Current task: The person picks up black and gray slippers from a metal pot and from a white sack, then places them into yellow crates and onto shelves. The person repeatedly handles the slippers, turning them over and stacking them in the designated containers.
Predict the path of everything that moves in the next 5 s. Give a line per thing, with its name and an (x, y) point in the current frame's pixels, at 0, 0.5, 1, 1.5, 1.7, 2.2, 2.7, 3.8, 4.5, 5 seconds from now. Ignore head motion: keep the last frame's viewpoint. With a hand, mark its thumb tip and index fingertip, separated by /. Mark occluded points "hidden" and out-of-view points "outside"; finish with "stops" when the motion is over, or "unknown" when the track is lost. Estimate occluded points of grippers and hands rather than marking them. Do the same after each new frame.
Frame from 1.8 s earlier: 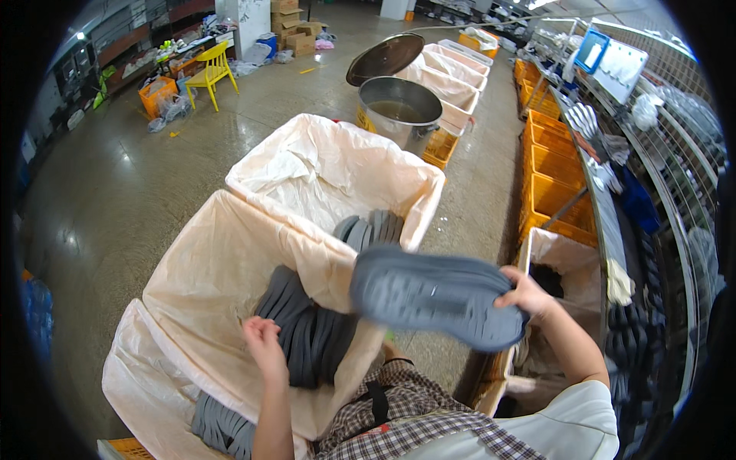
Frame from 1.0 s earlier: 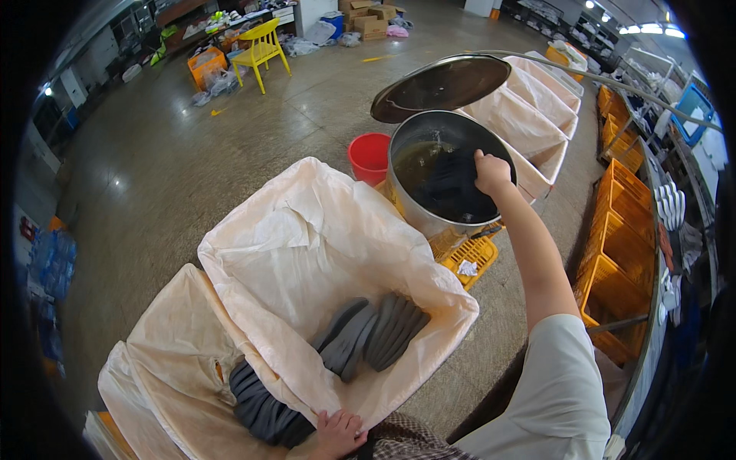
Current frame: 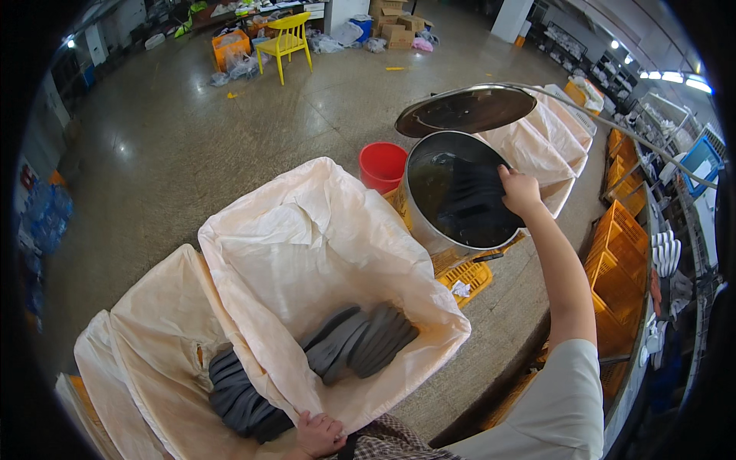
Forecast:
stack of dark gray slipper soles: (477, 198) (505, 185) (486, 195) (177, 338) (179, 350) (208, 345) (188, 349) hidden hidden hidden
left hand: (344, 437)/(338, 428) (346, 433)/(338, 420) (252, 437)/(245, 427) (185, 436)/(160, 425) (186, 437)/(162, 426) (186, 440)/(162, 428) (186, 439)/(161, 427) outside outside outside
right hand: (508, 195)/(502, 170) (542, 192)/(533, 170) (556, 212)/(563, 170) (219, 332)/(194, 310) (209, 340)/(189, 329) (227, 335)/(224, 322) (198, 348)/(191, 336) unknown

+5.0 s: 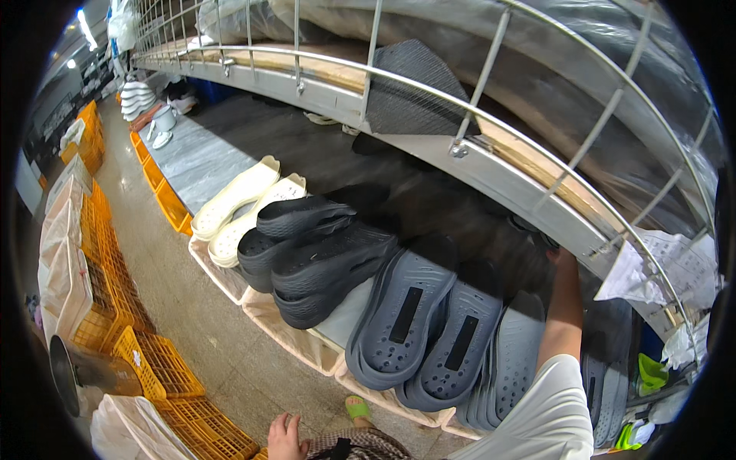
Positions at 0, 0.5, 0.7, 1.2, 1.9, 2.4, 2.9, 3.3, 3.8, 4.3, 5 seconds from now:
stack of light gray slipper soles: hidden hidden hidden (342, 384) (194, 431) (217, 451) (214, 447) (217, 457) (235, 454) (249, 431) (257, 435)
stack of light gray slipper soles: (547, 388) (547, 388) (547, 388) (547, 388) (547, 388) (547, 388) (547, 388) (547, 388) (547, 388) (547, 388) (575, 432)
left hand: (307, 440)/(295, 414) (318, 441)/(306, 416) (319, 434)/(308, 408) (284, 436)/(285, 401) (186, 447)/(198, 427) (193, 450)/(199, 431) (195, 457)/(205, 440) outside/(222, 453) (221, 457)/(243, 443) (230, 433)/(249, 423) (238, 440)/(261, 439)
right hand: (558, 233)/(557, 233) (582, 227)/(579, 225) (607, 243)/(603, 236) outside/(424, 423) outside/(200, 449) outside/(195, 454) outside outside outside (573, 391)/(592, 374) (569, 435)/(558, 413)

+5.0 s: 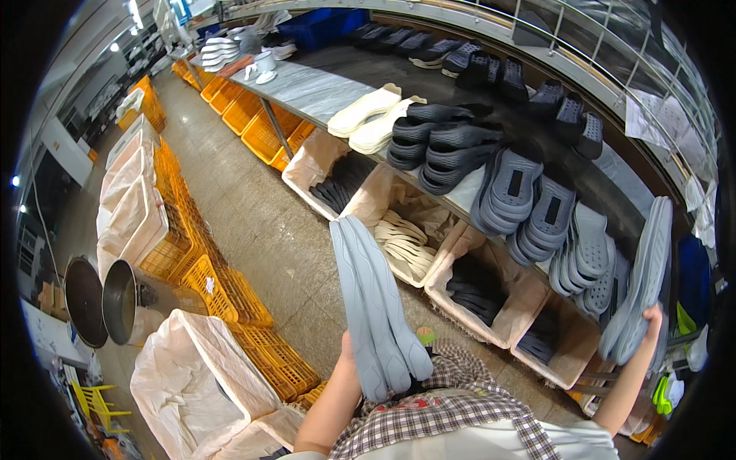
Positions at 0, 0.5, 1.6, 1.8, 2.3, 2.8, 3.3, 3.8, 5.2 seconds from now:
stack of light gray slipper soles: (377, 308) (390, 309) (260, 386) (195, 396) (229, 380) (228, 380) hidden hidden hidden
stack of light gray slipper soles: (642, 282) (366, 315) (265, 395) (193, 405) (220, 388) (218, 385) hidden hidden hidden
left hand: (365, 307)/(389, 304) (362, 320)/(361, 304) (261, 431)/(243, 417) (206, 424)/(190, 422) (240, 402)/(225, 400) (227, 388)/(218, 398) (180, 291)/(166, 286) (422, 288)/(410, 260) (340, 246)/(342, 231)
right hand: (635, 302)/(624, 287) (397, 298)/(394, 283) (273, 298)/(272, 298) (292, 321)/(294, 320) (391, 327)/(395, 323) (325, 348)/(328, 344) (416, 235)/(415, 226) (591, 163)/(593, 166) (410, 320)/(419, 263)

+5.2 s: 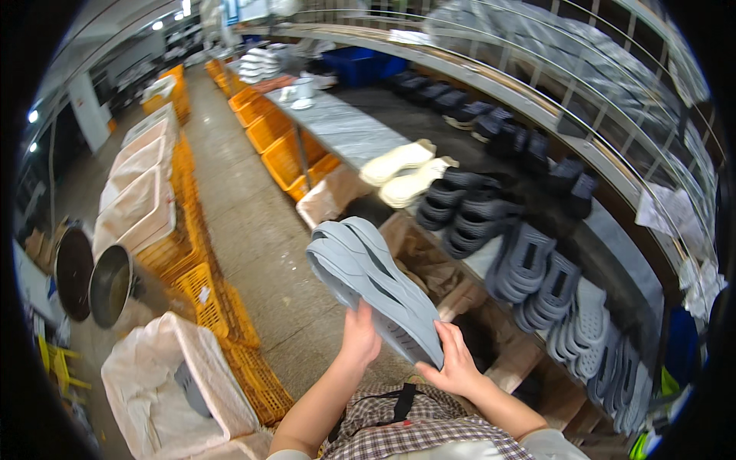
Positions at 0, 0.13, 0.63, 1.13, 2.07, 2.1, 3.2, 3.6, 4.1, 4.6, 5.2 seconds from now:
stack of light gray slipper soles: (375, 287) (350, 302) (338, 314) (344, 328) (354, 319) (353, 330) (371, 340) (365, 346) (370, 340) (384, 342) (378, 344)
stack of light gray slipper soles: (584, 319) (584, 319) (584, 319) (584, 319) (584, 319) (584, 319) (584, 319) (584, 319) (581, 313) (530, 306) (362, 356)
left hand: (365, 295)/(366, 280) (338, 304)/(347, 291) (336, 317)/(349, 305) (336, 321)/(357, 309) (359, 339)/(361, 321) (360, 340)/(364, 322) (359, 347)/(378, 339) (361, 347)/(376, 343) (359, 343)/(373, 339) (375, 335)/(392, 324) (353, 359)/(351, 343)
right hand: (419, 372)/(437, 322) (397, 401)/(411, 338) (390, 413)/(400, 343) (391, 377)/(386, 336) (386, 365)/(386, 319) (392, 356)/(388, 317) (413, 373)/(403, 344) (439, 370)/(436, 344) (584, 315)/(583, 314) (539, 349)/(552, 312) (394, 341)/(383, 321)

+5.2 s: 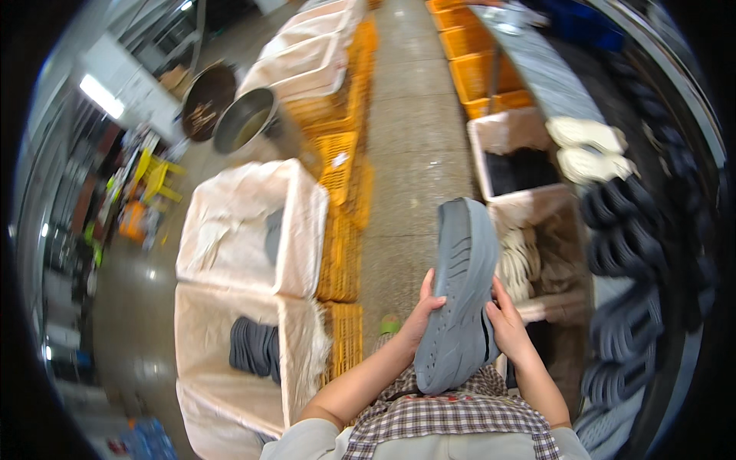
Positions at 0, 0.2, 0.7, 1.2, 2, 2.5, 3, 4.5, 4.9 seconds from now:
stack of light gray slipper soles: (471, 297) (442, 283) (238, 251) (281, 281) hidden hidden hidden (268, 248) (268, 248)
stack of light gray slipper soles: (449, 297) (409, 283) (230, 223) (259, 251) hidden hidden hidden (253, 248) (253, 248)
stack of dark gray slipper soles: (702, 308) (702, 308) (702, 308) (702, 308) (702, 308) (702, 308) (696, 317) (413, 178) (424, 184)
left hand: (440, 296)/(449, 279) (396, 283)/(411, 261) (226, 235)/(210, 232) (270, 269)/(250, 258) (351, 189)/(360, 177) (479, 323)/(495, 318) (472, 331)/(482, 313) (414, 184)/(437, 185) (423, 203)/(445, 195)
right hand: (486, 305)/(491, 278) (443, 287)/(447, 261) (399, 245)/(398, 246) (405, 278)/(408, 279) (454, 289)/(459, 278) (686, 348)/(687, 352) (686, 333)/(683, 335) (411, 302)/(454, 237) (407, 266)/(465, 210)

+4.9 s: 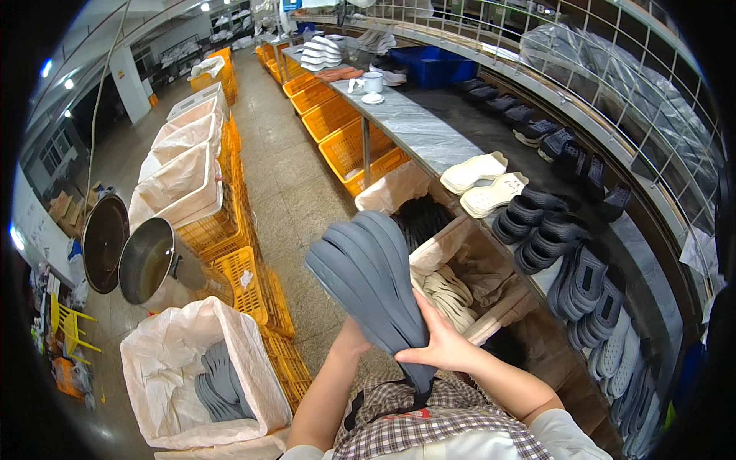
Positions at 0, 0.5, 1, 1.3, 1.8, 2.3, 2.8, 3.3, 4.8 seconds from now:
stack of dark gray slipper soles: (370, 285) (405, 324) (409, 318) (410, 314) (408, 320) (409, 317) (425, 322) (426, 313) (131, 271)
stack of dark gray soles with black strip: (598, 313) (598, 313) (598, 313) (598, 313) (598, 313) (603, 312) (491, 300) (411, 324) (143, 277)
left hand: (376, 301)/(388, 285) (396, 316)/(406, 301) (392, 316)/(401, 304) (392, 316)/(410, 314) (402, 308)/(421, 311) (398, 308)/(417, 309) (418, 316)/(436, 315) (426, 331)/(397, 315) (129, 306)/(107, 288)
right hand: (399, 359)/(416, 291) (439, 315)/(432, 283) (442, 345)/(435, 303) (447, 354)/(440, 308) (537, 313)/(545, 292) (610, 310)/(605, 310) (508, 327)/(515, 295) (436, 307)/(426, 298) (383, 327)/(383, 326)

